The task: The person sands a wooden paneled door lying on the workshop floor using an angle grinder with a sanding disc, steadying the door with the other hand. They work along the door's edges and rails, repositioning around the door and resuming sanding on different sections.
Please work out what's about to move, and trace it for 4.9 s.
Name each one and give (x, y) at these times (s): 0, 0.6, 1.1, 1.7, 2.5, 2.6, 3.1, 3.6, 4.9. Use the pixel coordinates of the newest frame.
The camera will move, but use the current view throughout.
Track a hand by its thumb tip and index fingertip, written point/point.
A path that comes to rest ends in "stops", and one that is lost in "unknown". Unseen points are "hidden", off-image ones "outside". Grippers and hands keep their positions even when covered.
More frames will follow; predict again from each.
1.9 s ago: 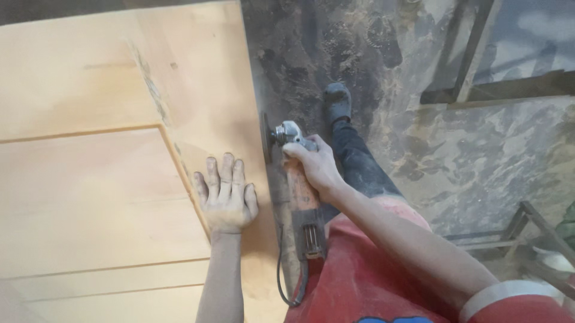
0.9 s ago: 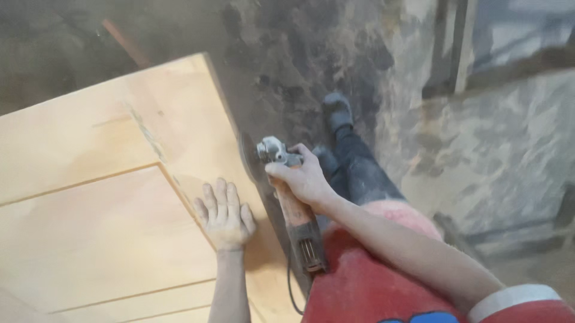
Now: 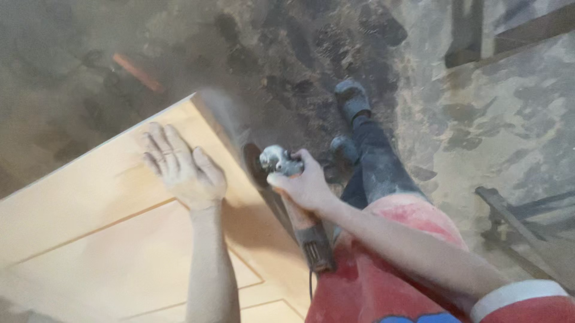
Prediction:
orange and grey angle grinder with sanding disc: (298, 205) (262, 143) (297, 203) (282, 172) (278, 162) (296, 194) (266, 146) (320, 245) (310, 209)
left hand: (193, 146)/(161, 122) (202, 151)/(175, 130) (202, 150)/(175, 130) (203, 151)/(178, 131) (202, 151)/(177, 131) (202, 151)/(178, 131) (201, 144)/(178, 124) (189, 146)/(163, 126) (235, 208)/(215, 196)
right hand: (271, 178)/(288, 161) (232, 113)/(250, 100) (266, 171)/(280, 156) (254, 139)/(269, 125) (249, 127)/(265, 118) (266, 160)/(280, 147) (232, 108)/(250, 95) (296, 219)/(304, 202) (281, 182)/(289, 166)

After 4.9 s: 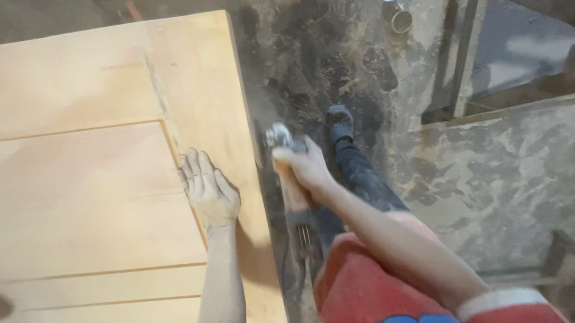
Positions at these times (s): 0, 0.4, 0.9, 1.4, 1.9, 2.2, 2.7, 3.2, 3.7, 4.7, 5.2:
orange and grey angle grinder with sanding disc: (291, 188) (305, 306) (370, 302) outside (413, 320) (395, 288) (362, 245) (304, 276) (297, 264) (303, 283) (384, 280)
left hand: (215, 164)/(199, 144) (229, 228)/(226, 210) (289, 306)/(260, 305) outside (273, 270)/(247, 274) (256, 206)/(218, 211) (238, 167)/(200, 149) (226, 178)/(205, 157) (231, 178)/(211, 157) (230, 182)/(217, 160) (279, 231)/(247, 227)
right hand: (272, 150)/(282, 142) (289, 271)/(298, 261) (360, 295)/(373, 265) outside/(430, 307) (408, 312)/(420, 293) (391, 280)/(405, 262) (355, 239)/(363, 215) (295, 246)/(298, 235) (292, 231)/(295, 228) (295, 248)/(296, 240) (377, 272)/(378, 255)

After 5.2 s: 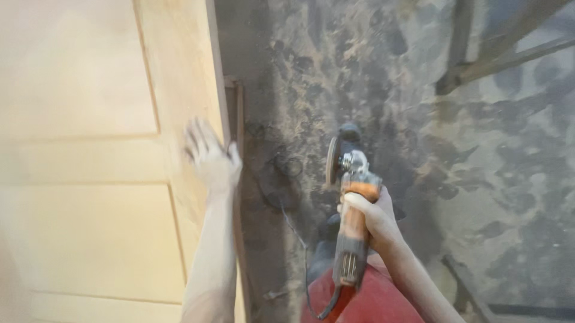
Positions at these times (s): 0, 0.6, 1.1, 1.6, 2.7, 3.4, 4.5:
orange and grey angle grinder with sanding disc: (356, 212) outside outside outside outside outside (280, 281)
left hand: (238, 136)/(194, 104) outside outside outside outside outside outside
right hand: (346, 198)/(352, 184) outside outside outside outside outside (285, 297)/(277, 268)

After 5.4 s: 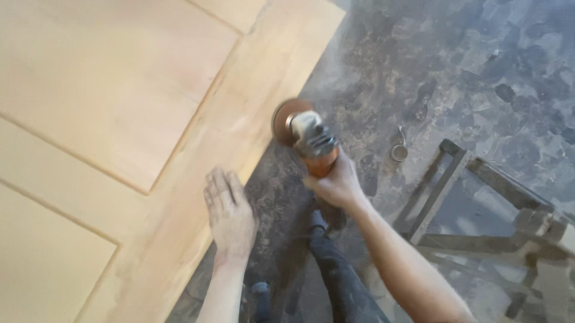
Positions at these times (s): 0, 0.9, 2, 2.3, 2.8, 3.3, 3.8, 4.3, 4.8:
orange and grey angle grinder with sanding disc: (318, 157) (386, 143) (342, 123) (343, 114) (334, 129) (310, 183) (253, 278) outside outside
left hand: (241, 195)/(227, 172) (248, 167)/(238, 140) (247, 165)/(234, 141) (250, 166)/(235, 143) (250, 154)/(242, 132) (212, 213)/(202, 196) outside outside outside
right hand: (311, 173)/(323, 144) (377, 151)/(381, 137) (346, 116)/(328, 112) (346, 105)/(328, 102) (340, 122)/(320, 122) (316, 174)/(293, 172) (255, 268)/(235, 267) outside outside

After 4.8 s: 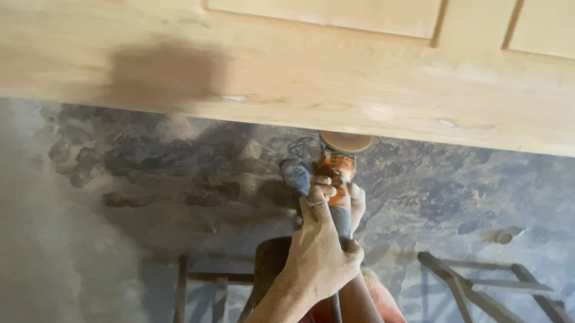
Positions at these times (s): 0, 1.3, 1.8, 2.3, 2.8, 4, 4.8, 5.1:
orange and grey angle grinder with sanding disc: (336, 188) outside outside outside (85, 249) (111, 250) (37, 218) (56, 201)
left hand: (347, 240)/(306, 184) outside outside outside (2, 77)/(47, 84) outside outside outside
right hand: (356, 190)/(329, 177) outside outside outside (87, 245)/(97, 226) (108, 250)/(125, 226) (42, 216)/(55, 193) (67, 189)/(74, 173)

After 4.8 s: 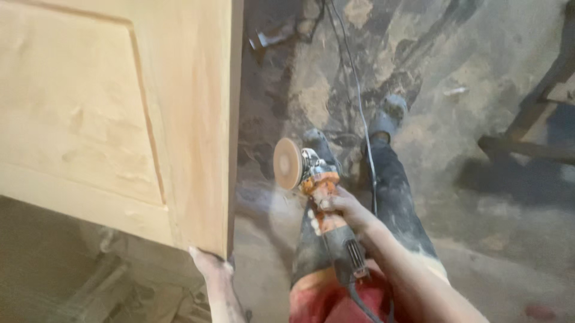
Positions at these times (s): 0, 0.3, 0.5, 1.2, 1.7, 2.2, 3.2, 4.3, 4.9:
orange and grey angle grinder with sanding disc: (327, 208) (309, 185) (302, 174) (297, 163) (310, 94) outside outside hidden hidden
left hand: (187, 242)/(201, 229) (181, 217)/(156, 226) (191, 79)/(174, 46) outside outside outside outside outside unknown
right hand: (324, 203)/(313, 189) (298, 171)/(290, 164) (292, 162)/(284, 155) (285, 155)/(274, 148) (294, 76)/(279, 77) outside outside unknown

